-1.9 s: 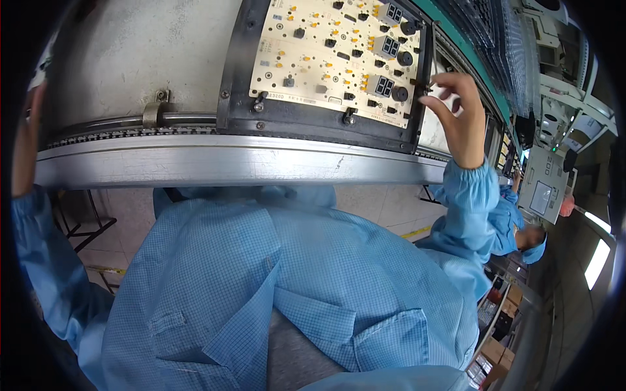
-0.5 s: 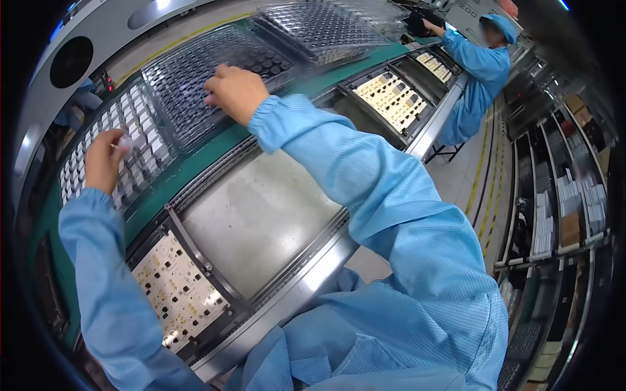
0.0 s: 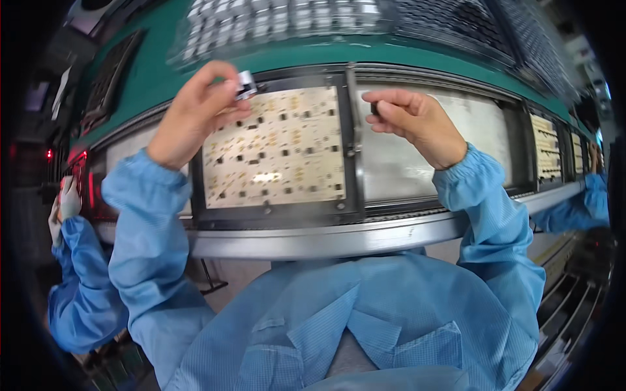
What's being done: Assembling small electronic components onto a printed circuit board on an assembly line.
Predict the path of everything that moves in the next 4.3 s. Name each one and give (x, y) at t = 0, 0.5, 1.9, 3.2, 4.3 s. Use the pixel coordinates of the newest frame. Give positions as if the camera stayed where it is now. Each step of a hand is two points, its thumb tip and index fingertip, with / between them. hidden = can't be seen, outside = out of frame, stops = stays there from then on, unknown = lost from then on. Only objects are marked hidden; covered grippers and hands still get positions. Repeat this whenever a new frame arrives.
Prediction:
two-digit LED display: (245, 85) (287, 101) hidden (308, 108) (308, 108)
round black buzzer: (376, 109) (354, 115) (324, 107) (335, 105) (335, 105)
left hand: (233, 85)/(241, 75) (287, 111)/(289, 92) (348, 8)/(340, 2) (315, 148)/(321, 129) (329, 20)/(327, 26)
right hand: (380, 100)/(365, 97) (375, 109)/(356, 110) (355, 110)/(343, 93) (467, 21)/(468, 12) (395, 120)/(383, 99)

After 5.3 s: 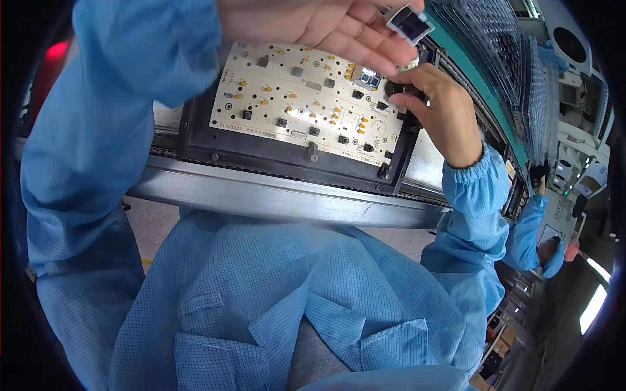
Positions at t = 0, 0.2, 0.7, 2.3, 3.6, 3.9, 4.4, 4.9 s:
cream circuit board in black carrier: (315, 93) (315, 93) (315, 93) (315, 93) (352, 70) (437, 139) (493, 173) (493, 173)
cream circuit board in black carrier: hidden hidden hidden hidden hidden (31, 126) hidden (134, 57)
two-digit LED display: (410, 24) (372, 105) (346, 114) (363, 107) (363, 107) (363, 107) hidden hidden
left hand: outside/(417, 15) (357, 125)/(376, 101) (322, 125)/(345, 103) unknown
right hand: (397, 100)/(397, 75) (427, 74)/(429, 50) (498, 39)/(502, 40) (403, 136)/(403, 113) (430, 137)/(450, 109) (475, 189)/(498, 179) (522, 157)/(534, 152) (511, 52)/(514, 49)

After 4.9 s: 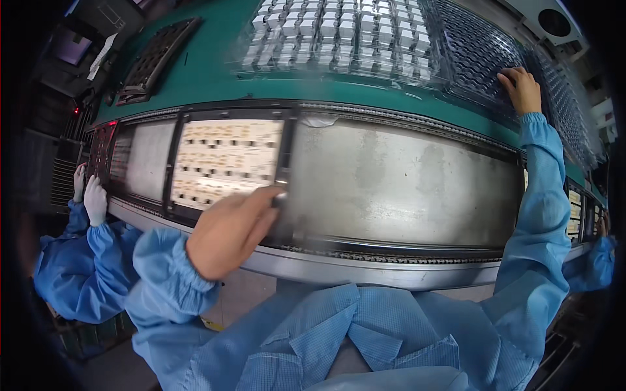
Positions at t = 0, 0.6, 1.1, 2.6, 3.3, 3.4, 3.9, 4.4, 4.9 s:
cream circuit board in black carrier: (225, 163) (322, 178) stops
two-digit LED display: hidden hidden hidden (340, 140) (343, 134) (347, 136) (364, 139) stops
two-digit LED display: hidden hidden hidden hidden hidden hidden hidden (337, 95) (351, 164)
left hand: (261, 205)/(267, 179) (282, 26)/(284, 19) (290, 32)/(294, 24) (342, 140)/(350, 127) (345, 132)/(343, 125) (352, 126)/(349, 122) (289, 30)/(290, 21) (327, 84)/(332, 82) (342, 174)/(351, 158)
right hand: (503, 77)/(506, 71) (491, 70)/(486, 60) (375, 139)/(367, 124) (444, 134)/(441, 118) (492, 71)/(496, 57) (488, 77)/(493, 67) (478, 72)/(486, 72) (492, 67)/(496, 59) (488, 71)/(488, 65)

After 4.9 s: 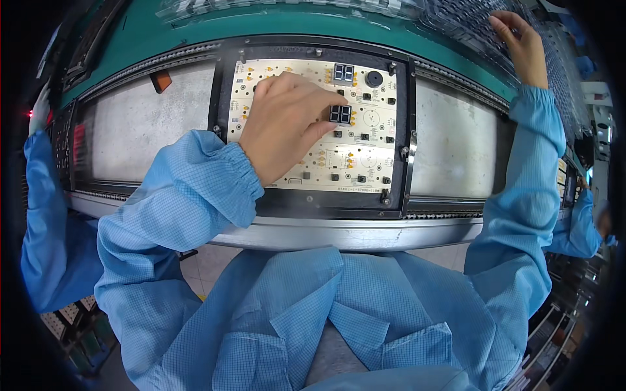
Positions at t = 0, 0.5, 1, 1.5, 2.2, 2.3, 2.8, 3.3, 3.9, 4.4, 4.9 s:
two-digit LED display: (339, 113) (346, 111) (357, 121) stops
two-digit LED display: hidden hidden hidden hidden (338, 110) (346, 112) (375, 152) (371, 154) (380, 148) (407, 148) (407, 148)
round black buzzer: hidden (403, 106) (397, 117) (390, 120) (394, 121) (395, 119) (400, 117) (400, 112) stops
round black buzzer: hidden hidden hidden hidden hidden hidden hidden hidden hidden (465, 153) (431, 150)
left hand: (328, 126)/(339, 105) (345, 104)/(346, 90) outside outside (331, 98)/(341, 99) (339, 110)/(344, 102) (363, 157)/(376, 138) (358, 161)/(371, 141) (381, 149)/(372, 140) (111, 144)/(109, 131) (89, 161)/(91, 155)
right hand: (493, 20)/(491, 14) (405, 115)/(397, 96) (401, 131)/(395, 109) (394, 132)/(384, 110) (400, 131)/(384, 112) (400, 130)/(387, 112) (405, 125)/(392, 108) (486, 37)/(491, 34) (484, 33)/(492, 31) (469, 163)/(468, 142) (440, 160)/(436, 141)

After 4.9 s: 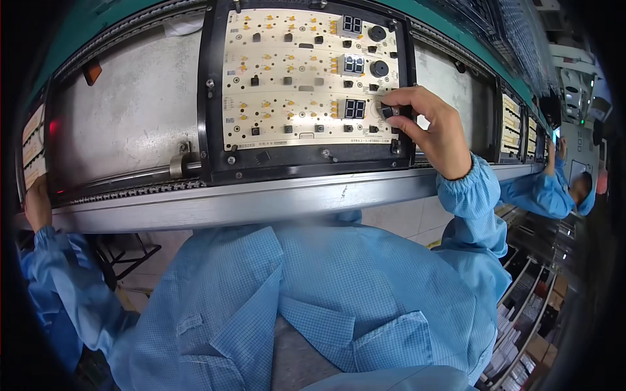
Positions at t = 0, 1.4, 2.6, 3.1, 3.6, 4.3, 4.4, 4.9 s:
cream circuit board in black carrier: (34, 149) (190, 111) stops
two-digit LED display: hidden hidden (177, 49) (192, 53) (215, 44) stops
two-digit LED display: hidden hidden hidden hidden hidden outside outside (238, 83)
round black buzzer: (388, 110) (425, 121) hidden hidden hidden hidden hidden hidden
round black buzzer: hidden hidden hidden hidden hidden (286, 27) (269, 33) (284, 35)
left hand: (41, 179)/(42, 173) outside (184, 61)/(186, 37) (196, 54)/(198, 36) outside outside outside (238, 97)/(241, 70)
right hand: (400, 122)/(394, 100) (434, 132)/(426, 112) (513, 59)/(523, 49) outside outside (308, 38)/(293, 17) (287, 42)/(269, 24) (308, 41)/(286, 24)

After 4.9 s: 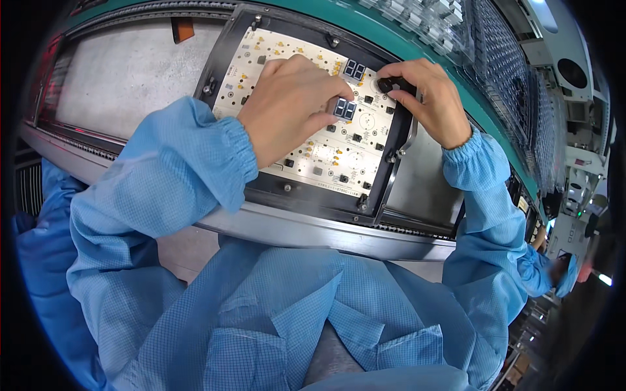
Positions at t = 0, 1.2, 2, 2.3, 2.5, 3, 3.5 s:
two-digit LED display: (343, 109) (349, 112) (361, 116) stops
two-digit LED display: hidden hidden hidden hidden hidden (334, 155) (328, 137)
round black buzzer: (385, 85) (389, 87) (397, 91) (393, 97) (376, 91) stops
left hand: (328, 117)/(343, 97) (351, 109)/(349, 93) outside outside outside (315, 163)/(335, 140) (312, 141)/(328, 127)
right hand: (395, 95)/(386, 75) (401, 95)/(393, 75) (413, 99)/(399, 82) (409, 105)/(396, 87) (479, 72)/(487, 56) (501, 57)/(507, 60) (506, 53)/(508, 53)

